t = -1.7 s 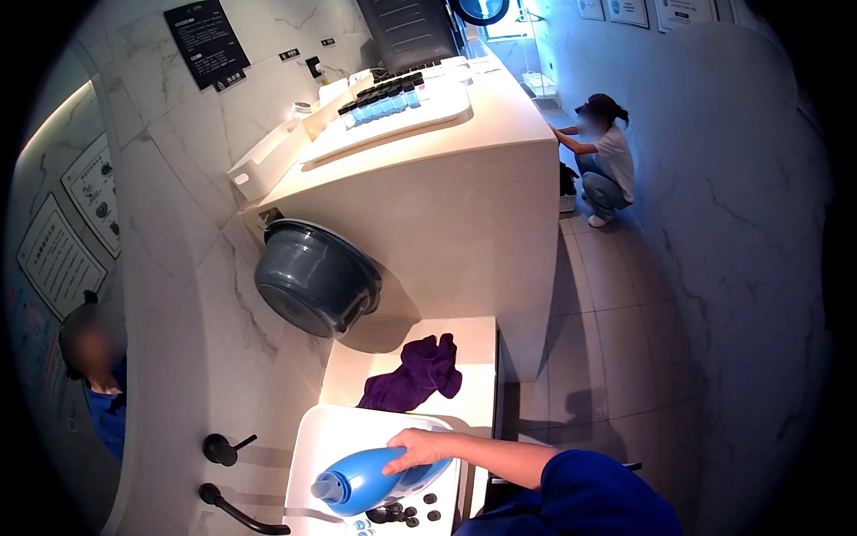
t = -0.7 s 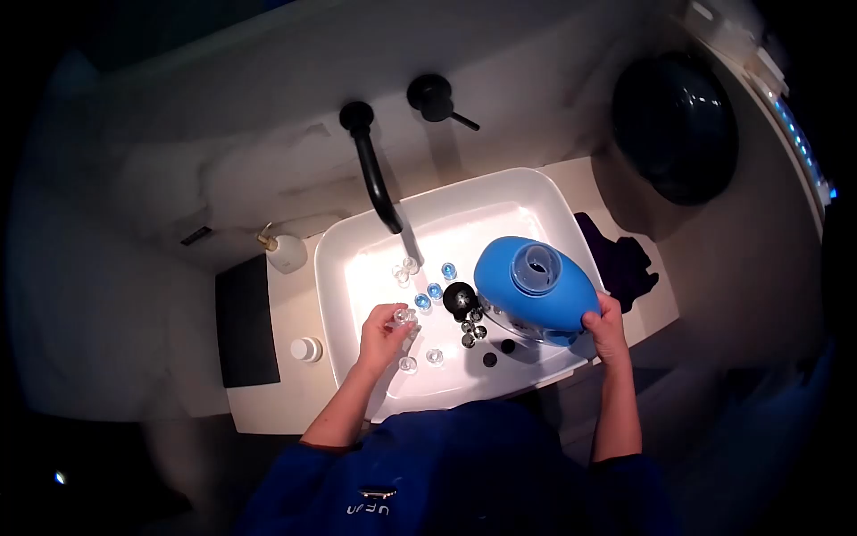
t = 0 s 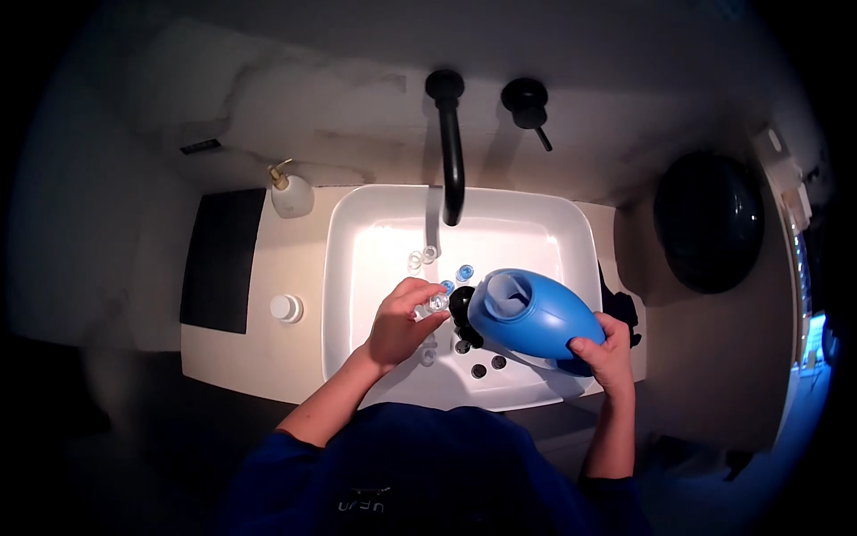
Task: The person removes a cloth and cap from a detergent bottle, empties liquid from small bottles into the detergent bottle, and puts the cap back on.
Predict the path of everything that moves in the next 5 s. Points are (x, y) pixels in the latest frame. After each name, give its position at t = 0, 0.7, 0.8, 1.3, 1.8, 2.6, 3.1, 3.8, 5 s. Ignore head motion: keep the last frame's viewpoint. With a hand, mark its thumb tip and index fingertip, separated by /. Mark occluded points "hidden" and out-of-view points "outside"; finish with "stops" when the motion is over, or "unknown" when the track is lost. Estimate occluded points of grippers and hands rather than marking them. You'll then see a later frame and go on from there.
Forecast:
blue detergent bottle: (536, 319) (506, 320) (503, 321) (486, 320) (488, 323) (504, 321) (506, 322) (499, 321) (493, 322)
small clear bottle: (431, 307) (424, 308) (420, 309) (405, 312) (407, 314) (421, 314) (421, 312) (416, 313) (412, 315)
left hand: (445, 316)/(444, 293) (430, 321)/(429, 294) (427, 321)/(426, 294) (412, 322)/(411, 297) (415, 325)/(413, 302) (434, 325)/(433, 298) (433, 323)/(434, 298) (428, 324)/(430, 299) (422, 324)/(422, 301)
right hand: (571, 341)/(578, 336) (529, 341)/(555, 336) (524, 342)/(551, 335) (499, 340)/(535, 328) (501, 341)/(537, 331) (519, 344)/(550, 335) (524, 343)/(558, 339) (513, 347)/(544, 329) (509, 345)/(542, 335)

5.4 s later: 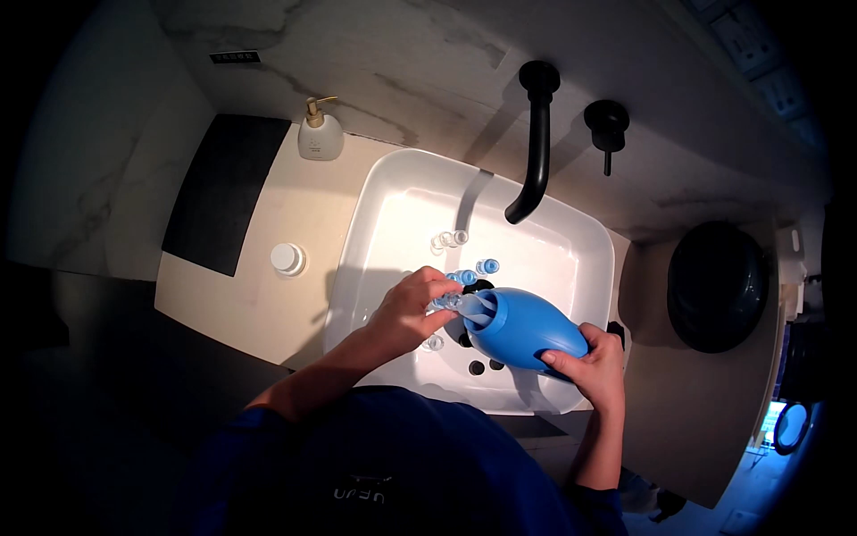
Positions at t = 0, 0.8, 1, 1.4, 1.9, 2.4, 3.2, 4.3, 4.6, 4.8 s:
blue detergent bottle: (526, 330) (555, 333) (574, 333) (579, 336) (585, 340) (610, 370) (549, 347) (532, 337) stops
small clear bottle: (445, 303) (434, 292) (424, 285) (438, 284) stops
small clear bottle: hidden (401, 339) (401, 339) (401, 339) hidden hidden (450, 311) (438, 312) stops
left hand: (451, 316)/(459, 290) (437, 304)/(446, 283) (424, 297)/(435, 278) (419, 296)/(427, 269) (409, 351)/(422, 333) (389, 293)/(403, 305) (463, 324)/(469, 298) (442, 324)/(448, 296) stops
right hand: (541, 358)/(567, 353) (572, 364)/(588, 363) (593, 361)/(601, 365) (597, 364)/(606, 368) (594, 370)/(599, 361) (606, 377)/(606, 365) (562, 379)/(583, 370) (533, 365)/(562, 351) stops

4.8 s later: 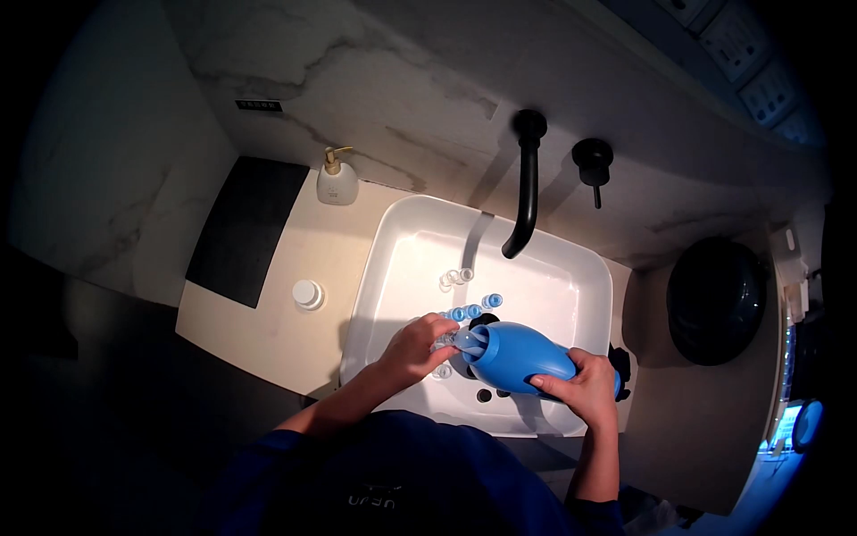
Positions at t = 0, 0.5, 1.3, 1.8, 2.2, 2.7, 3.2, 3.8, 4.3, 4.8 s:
blue detergent bottle: (529, 359) (530, 360) (533, 361) (563, 360) (566, 361) (571, 360) (543, 364) (526, 359) stops
small clear bottle: (445, 340) (446, 341) (450, 339) (430, 326) stops
small clear bottle: (442, 370) (442, 370) (442, 370) (442, 370) (442, 370) (444, 375) (453, 340) (446, 343) stops
left hand: (452, 352)/(455, 327) (457, 354)/(458, 328) (458, 353)/(459, 330) (438, 337)/(441, 319) (426, 350)/(427, 323) (443, 386)/(450, 371) (460, 351)/(465, 328) (446, 352)/(454, 331) stops
right hand: (532, 383)/(560, 373) (532, 383)/(560, 373) (540, 385)/(563, 373) (579, 383)/(594, 388) (581, 385)/(596, 391) (591, 384)/(600, 386) (555, 391)/(575, 382) (531, 384)/(559, 373) stops

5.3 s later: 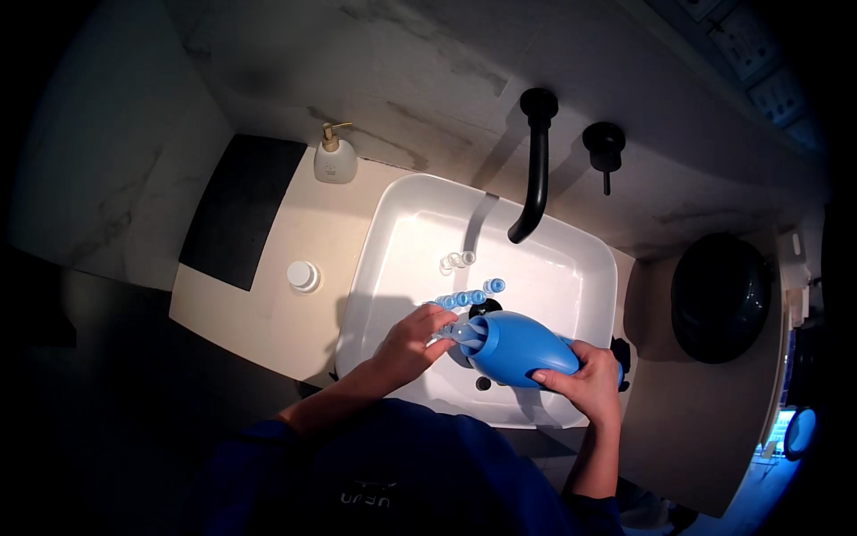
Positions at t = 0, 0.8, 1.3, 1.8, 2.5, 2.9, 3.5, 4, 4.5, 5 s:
blue detergent bottle: (528, 350) (527, 350) (549, 353) (586, 358) (589, 352) (602, 402) (605, 433) (604, 472) (619, 469) (623, 490)
white detergent cap: (303, 276) (303, 276) (303, 276) (303, 276) (313, 278) (298, 261) (725, 412) (679, 499) (682, 467) (672, 492)
left hand: (449, 344)/(457, 318) (448, 344)/(455, 316) (456, 347)/(461, 325) (447, 348)/(452, 328) (313, 287)/(308, 259) (297, 260)/(283, 236) (700, 414)/(735, 376) (666, 491)/(687, 480) (722, 437)/(721, 403) (708, 468)/(705, 435)
right hand: (533, 378)/(562, 367) (533, 377)/(562, 367) (566, 382)/(582, 375) (610, 384)/(613, 386) (622, 378)/(612, 381) (642, 448)/(623, 440) (615, 476)/(602, 461) (601, 497)/(592, 471) (613, 496)/(600, 469) (619, 513)/(617, 480)

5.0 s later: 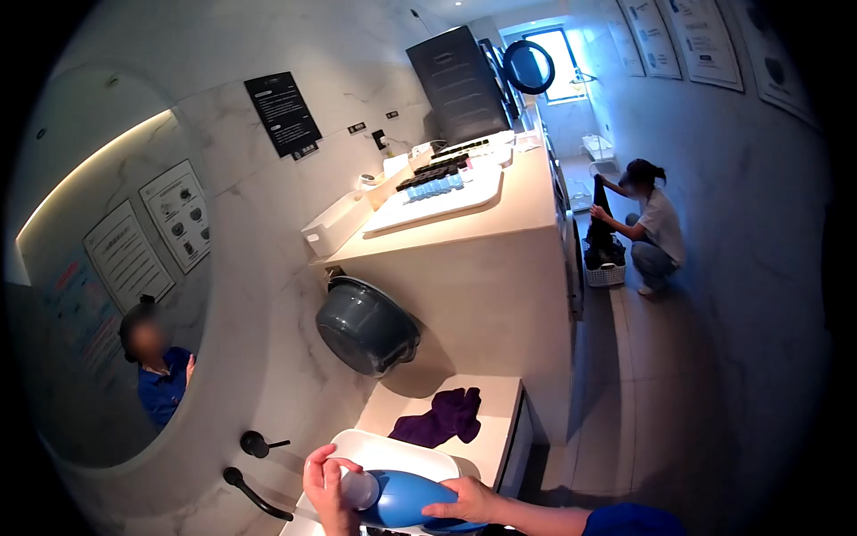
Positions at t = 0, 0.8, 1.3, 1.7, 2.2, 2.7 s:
blue detergent bottle: (408, 501) (417, 500) (432, 500) stops
white detergent cap: (358, 489) (356, 484) (371, 489) (367, 487) (386, 493) (370, 497)
left hand: (331, 464)/(334, 451) (381, 479)/(330, 465) (397, 500)/(369, 463) (389, 478)/(346, 460) (409, 500)/(369, 462) (386, 487)/(358, 474)
right hand: (424, 508)/(421, 493) (433, 509)/(436, 502) (451, 507)/(441, 501) (449, 508)/(441, 499) (461, 501)/(453, 500) (455, 511)/(443, 505)

